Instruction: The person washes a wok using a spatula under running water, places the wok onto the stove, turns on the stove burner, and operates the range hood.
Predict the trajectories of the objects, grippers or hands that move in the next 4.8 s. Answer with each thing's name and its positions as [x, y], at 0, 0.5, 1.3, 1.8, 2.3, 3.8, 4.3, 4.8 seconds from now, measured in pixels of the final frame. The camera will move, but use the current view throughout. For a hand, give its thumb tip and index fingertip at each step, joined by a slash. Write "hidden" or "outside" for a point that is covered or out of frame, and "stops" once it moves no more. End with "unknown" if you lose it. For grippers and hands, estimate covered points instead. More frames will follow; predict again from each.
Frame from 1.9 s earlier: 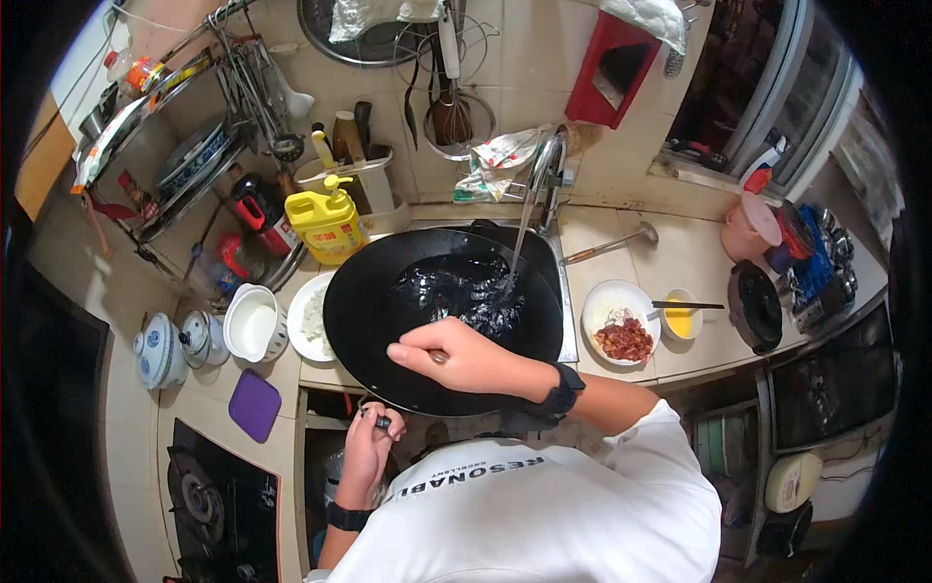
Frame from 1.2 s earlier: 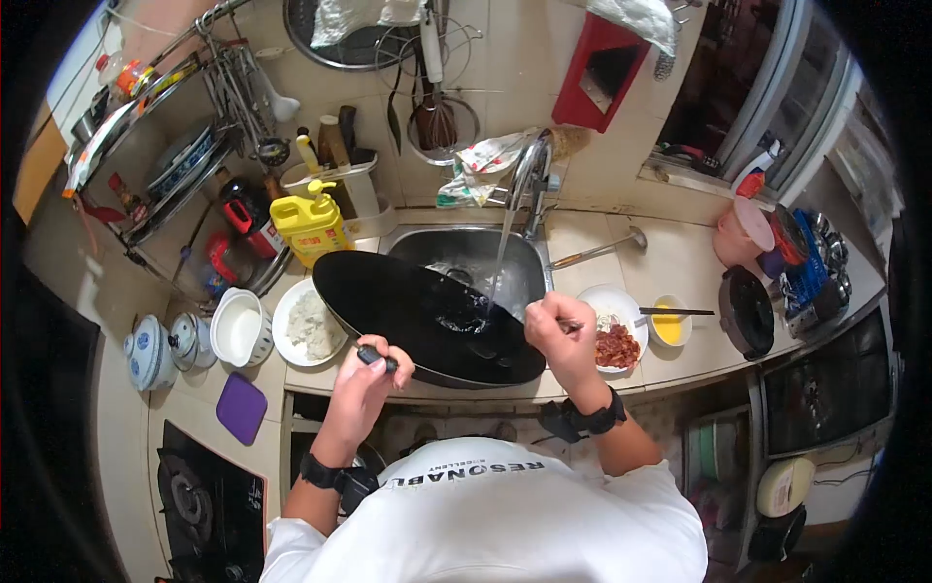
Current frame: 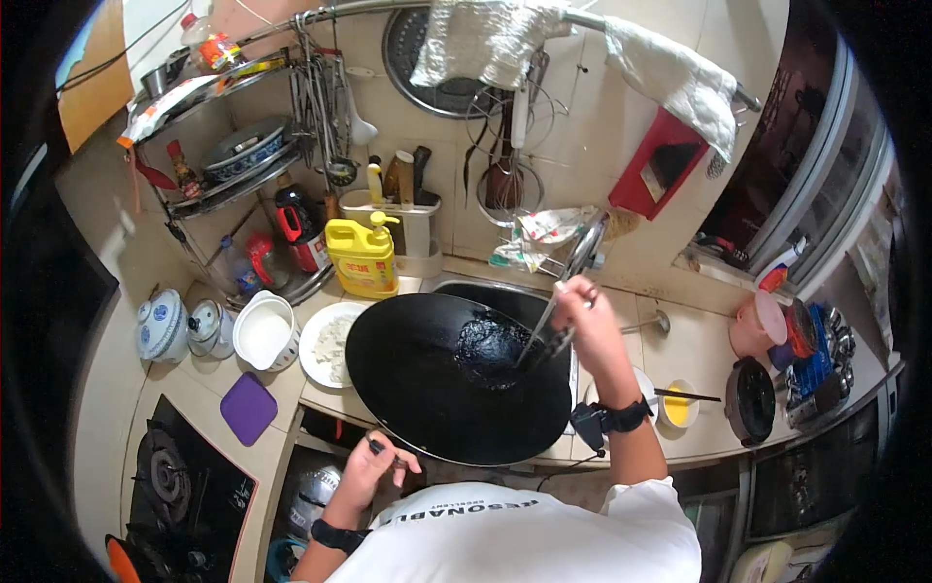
large black wok: [457, 377] [464, 377] [481, 365] [538, 380] [480, 410] [448, 426] [278, 514] [153, 487]
metal spatula: [556, 343] [573, 355] [542, 338] [615, 360] [579, 363] [512, 396] [346, 473] [172, 436]
left hand: [390, 447]/[388, 453] [364, 439]/[367, 445] [416, 410]/[417, 412] [516, 315]/[510, 324] [383, 488]/[396, 498] [327, 516]/[342, 520] [185, 582]/outside [129, 569]/[140, 570]
right hand: [559, 286]/[565, 304] [636, 272]/[626, 281] [606, 265]/[595, 264] [696, 294]/[681, 324] [677, 303]/[663, 335] [553, 306]/[547, 304] [358, 342]/[353, 337] [155, 340]/[144, 338]

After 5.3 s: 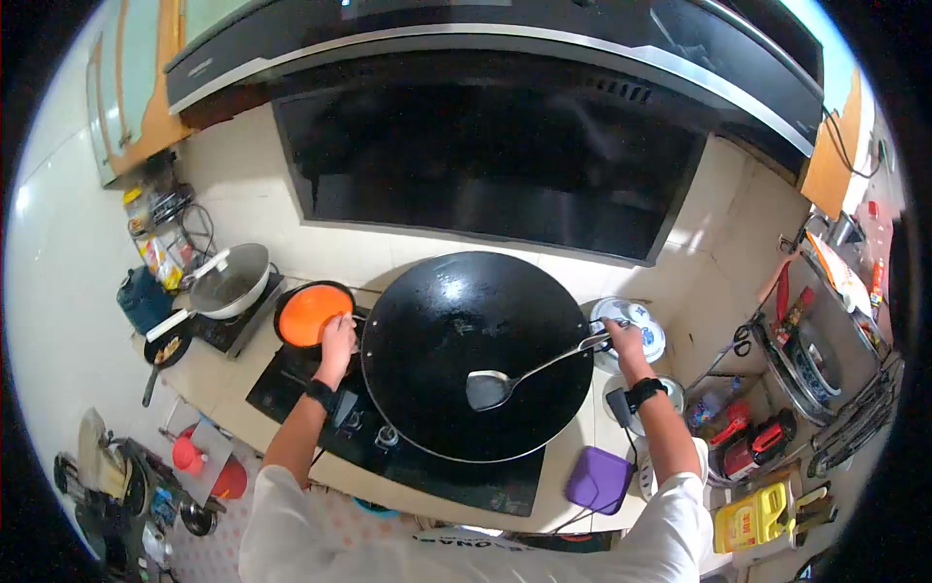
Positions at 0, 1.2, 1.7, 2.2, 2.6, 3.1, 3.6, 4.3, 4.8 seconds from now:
left hand: [347, 312]/[353, 327] [204, 534]/[231, 523] outside [484, 528]/[481, 524] [479, 513]/[475, 510] [471, 505]/[465, 504] [458, 507]/[452, 508] [327, 577]/[328, 580] [289, 523]/[288, 522]
right hand: [605, 319]/[608, 333] outside outside [580, 560]/[584, 562] [577, 554]/[581, 556] [574, 552]/[577, 555] [570, 559]/[572, 561] outside [382, 511]/[388, 514]

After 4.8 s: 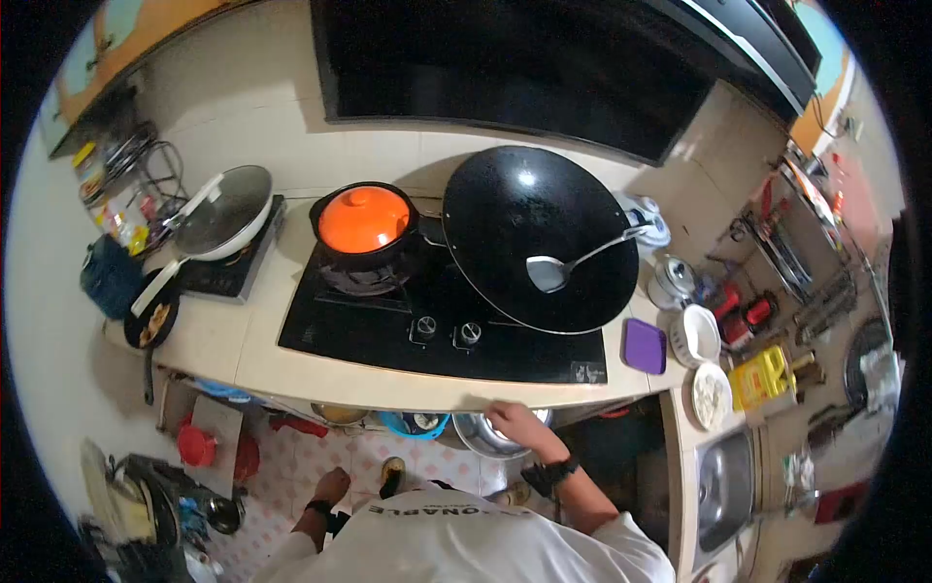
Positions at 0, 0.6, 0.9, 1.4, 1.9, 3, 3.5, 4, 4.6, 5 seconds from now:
large black wok: [540, 239] [540, 239] [540, 242] [549, 257] [547, 260] [546, 249] stops
left hand: [346, 480]/[343, 479] [409, 274]/[410, 259] [419, 218]/[430, 234] [422, 216]/[425, 236] [421, 215]/[425, 237] [276, 350]/[271, 343] [278, 353]/[273, 346] [279, 356]/[276, 352] stops
right hand: [490, 416]/[491, 418] [651, 279]/[656, 280] [642, 216]/[633, 228] [644, 219]/[645, 241] [645, 227]/[643, 245] [613, 361]/[608, 376] [470, 316]/[484, 324] [474, 320]/[482, 328] [472, 325]/[481, 324] [466, 326]/[481, 323]

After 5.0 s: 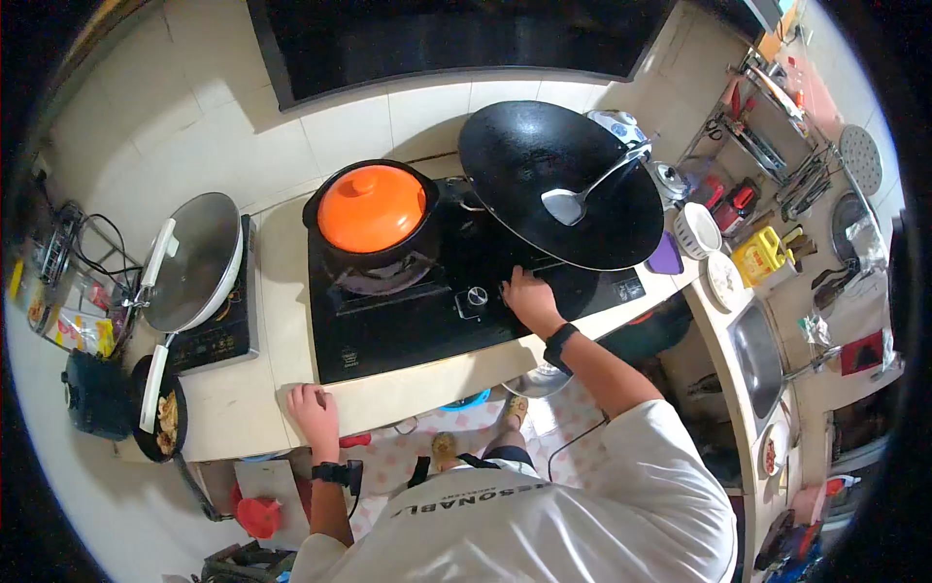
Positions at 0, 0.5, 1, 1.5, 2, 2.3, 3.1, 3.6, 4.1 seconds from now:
right hand: [505, 284]/[519, 275] [505, 292]/[516, 278] [505, 293]/[515, 277] [502, 294]/[515, 279] [496, 285]/[517, 286] [501, 279]/[513, 288] [699, 8]/outside outside unknown

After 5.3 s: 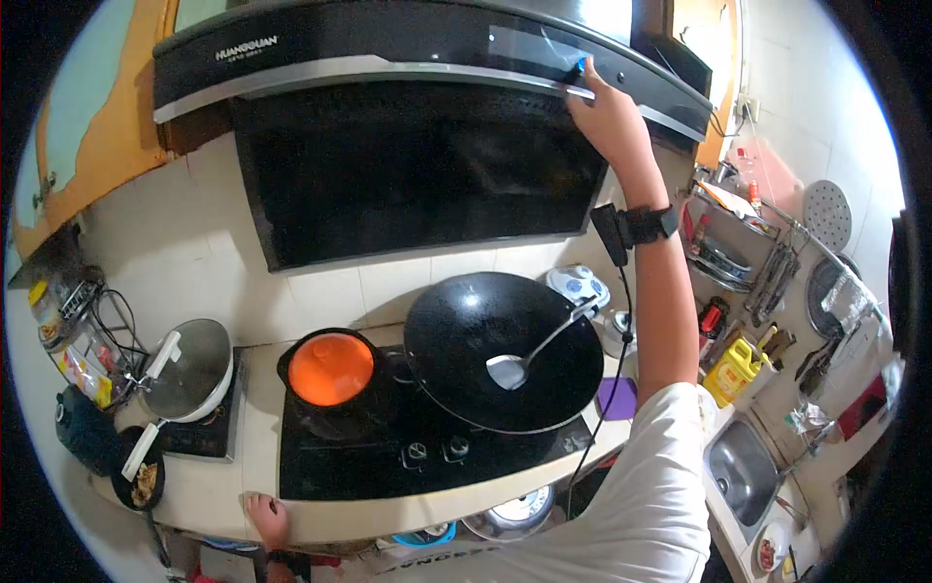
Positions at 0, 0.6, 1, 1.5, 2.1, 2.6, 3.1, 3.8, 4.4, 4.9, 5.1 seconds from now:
right hand: [573, 95]/[588, 66] [570, 42]/[616, 27] [301, 96]/[326, 15] [616, 66]/[649, 47] [322, 289]/[336, 284] [408, 449]/[431, 426] [522, 24]/outside [354, 505]/[347, 488] [614, 49]/[662, 34] [428, 24]/outside [331, 52]/outside

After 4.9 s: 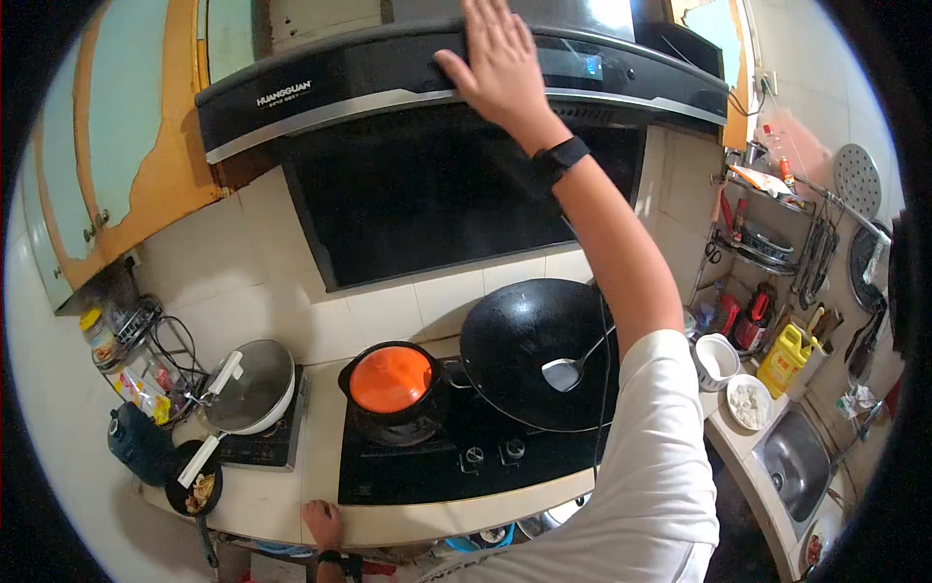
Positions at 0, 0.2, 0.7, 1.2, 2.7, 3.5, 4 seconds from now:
right hand: [441, 55]/outside [360, 91]/[385, 24] [504, 66]/[525, 15] [658, 70]/[684, 58] [571, 43]/[605, 9] [397, 95]/[416, 21] [641, 74]/[674, 59]

